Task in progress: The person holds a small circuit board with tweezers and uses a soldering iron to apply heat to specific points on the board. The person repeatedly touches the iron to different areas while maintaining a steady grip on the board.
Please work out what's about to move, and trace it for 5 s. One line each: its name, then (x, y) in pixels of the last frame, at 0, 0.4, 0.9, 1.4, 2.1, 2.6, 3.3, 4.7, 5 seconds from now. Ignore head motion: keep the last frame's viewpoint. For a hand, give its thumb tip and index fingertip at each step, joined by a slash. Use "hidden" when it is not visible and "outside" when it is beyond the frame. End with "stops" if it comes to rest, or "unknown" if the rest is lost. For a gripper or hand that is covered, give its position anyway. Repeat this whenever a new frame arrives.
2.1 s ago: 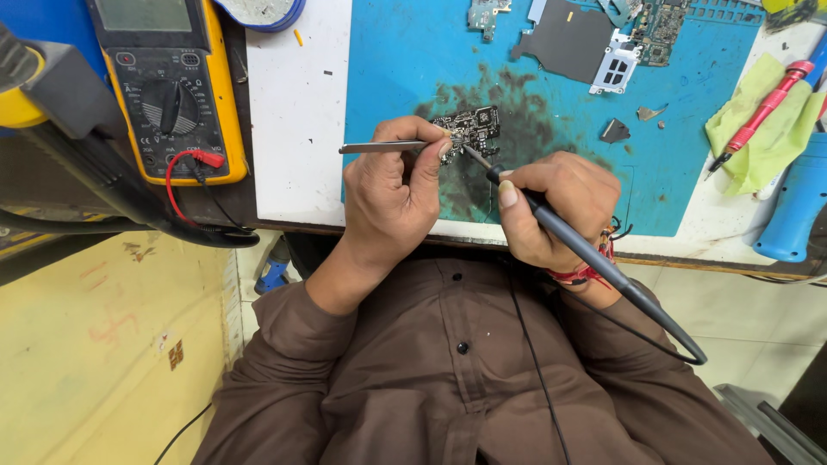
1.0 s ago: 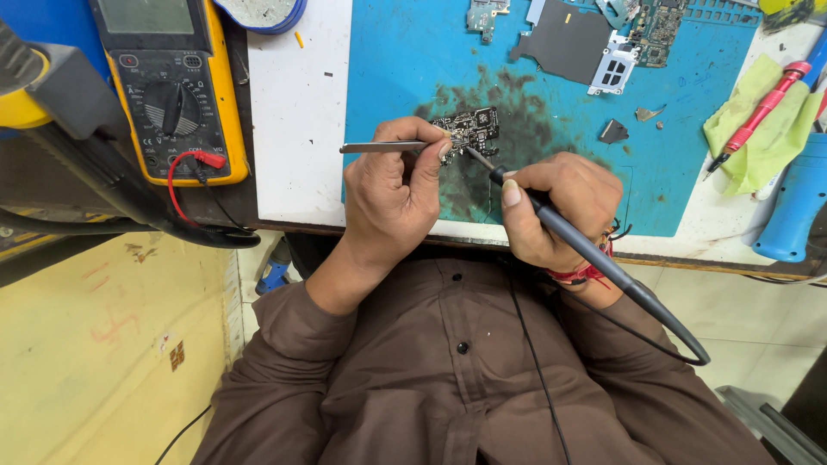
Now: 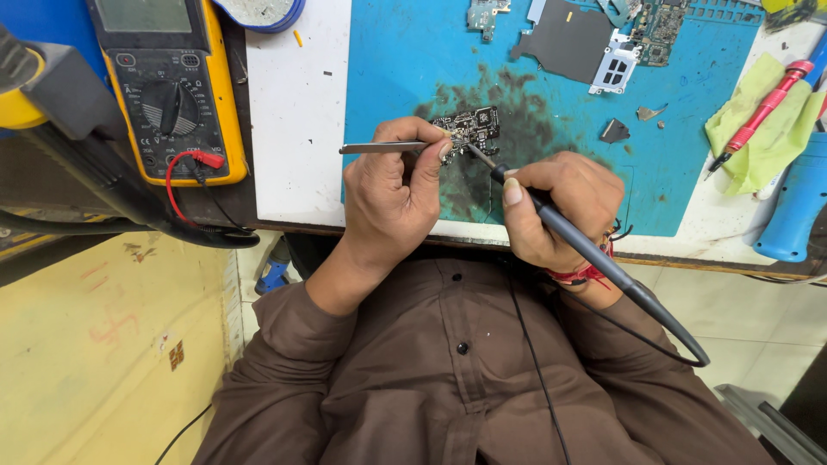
small black circuit board: (468, 133) (476, 91) (473, 88) (475, 118) (433, 108) (441, 131) (444, 176) (470, 168) (473, 166)
metal tweezers: (394, 147) (395, 104) (398, 99) (404, 135) (359, 126) (370, 148) (380, 190) (405, 181) (409, 179)
grey soldering iron: (574, 235) (580, 193) (531, 164) (585, 219) (538, 211) (541, 231) (538, 266) (567, 257) (571, 255)
left hand: (444, 140)/(434, 132) (451, 96)/(438, 85) (456, 94)/(445, 82) (454, 129)/(445, 121) (410, 116)/(402, 108) (420, 143)/(410, 136) (426, 184)/(417, 179) (452, 175)/(443, 169) (454, 174)/(446, 168)
right hand: (510, 178)/(518, 181) (525, 132)/(526, 105) (487, 141)/(527, 72) (525, 168)/(535, 165) (478, 156)/(489, 154) (481, 181)/(490, 178) (485, 215)/(493, 212) (507, 206)/(516, 208) (512, 205)/(520, 204)

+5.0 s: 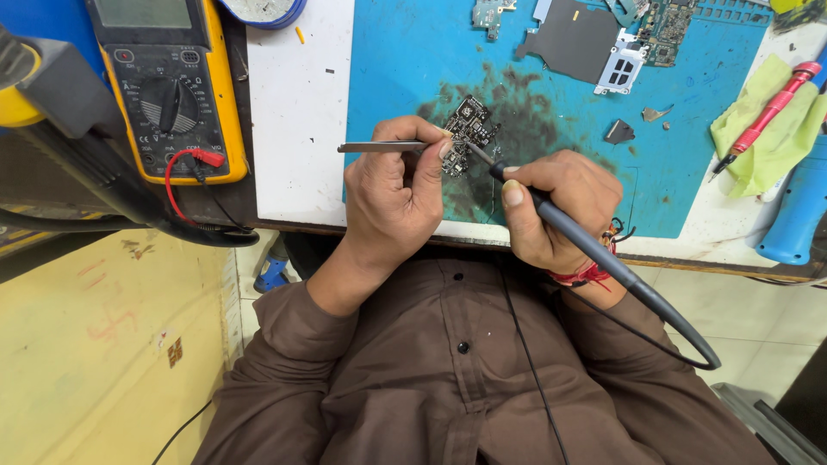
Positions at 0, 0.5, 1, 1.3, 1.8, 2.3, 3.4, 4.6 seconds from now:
grey soldering iron: (575, 234) (579, 227) (585, 227) (583, 229) (585, 228) (588, 222) (589, 225) (591, 230)
right hand: (510, 177)/(519, 176) (514, 169)/(522, 169) (517, 172)/(524, 172) (519, 174)/(527, 174) (520, 174)/(529, 174) (519, 166)/(530, 166) (521, 169)/(531, 172) (526, 174)/(534, 177)

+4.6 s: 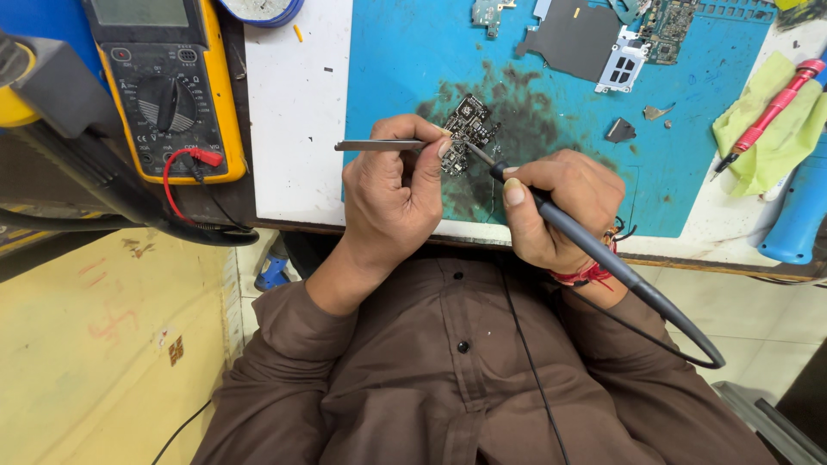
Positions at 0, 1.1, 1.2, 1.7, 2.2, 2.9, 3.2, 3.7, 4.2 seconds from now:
small black circuit board: (464, 132) (461, 132) (463, 133) (459, 136) (463, 141) (461, 143) (463, 145) stops
right hand: (512, 176)/(520, 179) (511, 175)/(519, 178) (511, 177)/(518, 180) (508, 179)/(516, 182) (511, 182)/(519, 186) (510, 184)/(518, 187) (510, 185)/(518, 188) (509, 190)/(517, 193) (508, 193)/(517, 194)

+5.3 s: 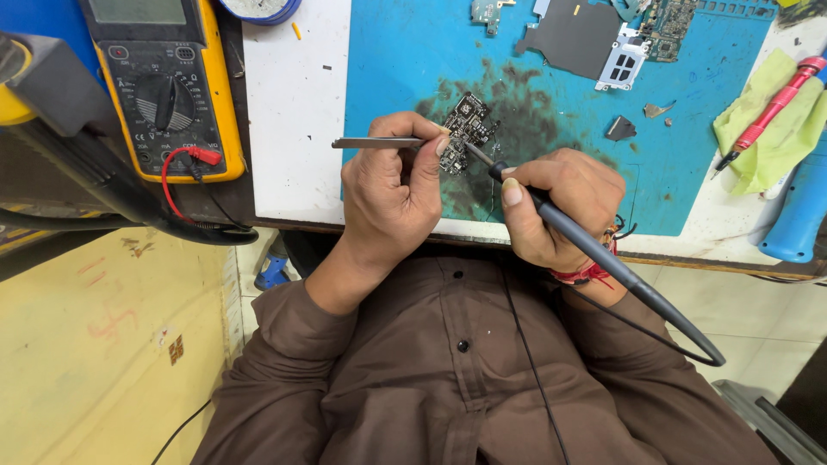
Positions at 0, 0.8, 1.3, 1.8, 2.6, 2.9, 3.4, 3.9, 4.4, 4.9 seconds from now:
small black circuit board: (463, 130) (464, 136) (463, 138) (464, 143) (467, 150) stops
grey soldering iron: (574, 232) (572, 237) (555, 230) (512, 188) (511, 193) (516, 191) (587, 232) (576, 231) stops
left hand: (442, 137)/(430, 129) (443, 143)/(433, 135) (439, 141)/(426, 130) (444, 141)/(432, 133) (447, 145)/(434, 137) (445, 145)/(433, 135) (448, 146)/(438, 141) (448, 148)/(438, 143) stops
right hand: (509, 177)/(518, 178) (512, 180)/(517, 180) (510, 173)/(512, 153) (493, 161)/(498, 116) (504, 160)/(491, 129) (494, 147)/(508, 112) (524, 180)/(529, 178) (511, 176)/(517, 177) stops

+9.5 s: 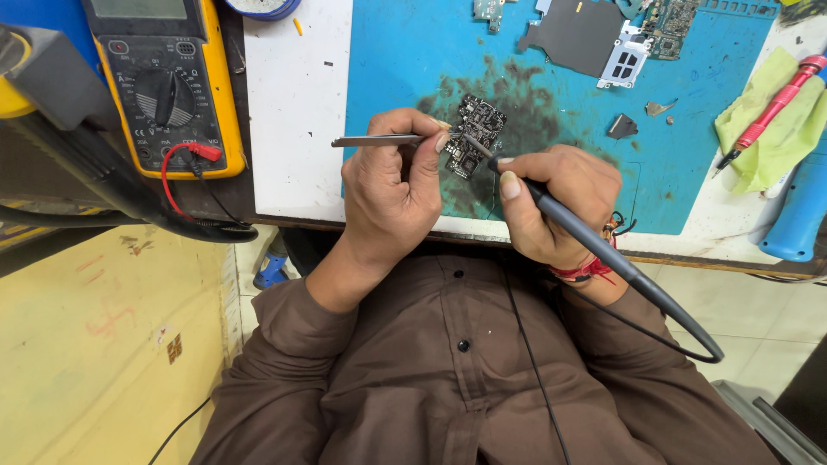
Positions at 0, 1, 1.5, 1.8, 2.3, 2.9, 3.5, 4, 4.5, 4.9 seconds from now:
grey soldering iron: (572, 225) (568, 223) (569, 222) (578, 226) (577, 227) (574, 228) (571, 228) (578, 226) (590, 226) (587, 225)
right hand: (508, 169)/(515, 168) (507, 168)/(511, 166) (508, 169)/(511, 167) (513, 171)/(519, 172) (513, 170)/(519, 170) (511, 170)/(517, 170) (510, 171)/(516, 172) (521, 165)/(530, 157) (520, 170)/(527, 170) (517, 168)/(526, 172)

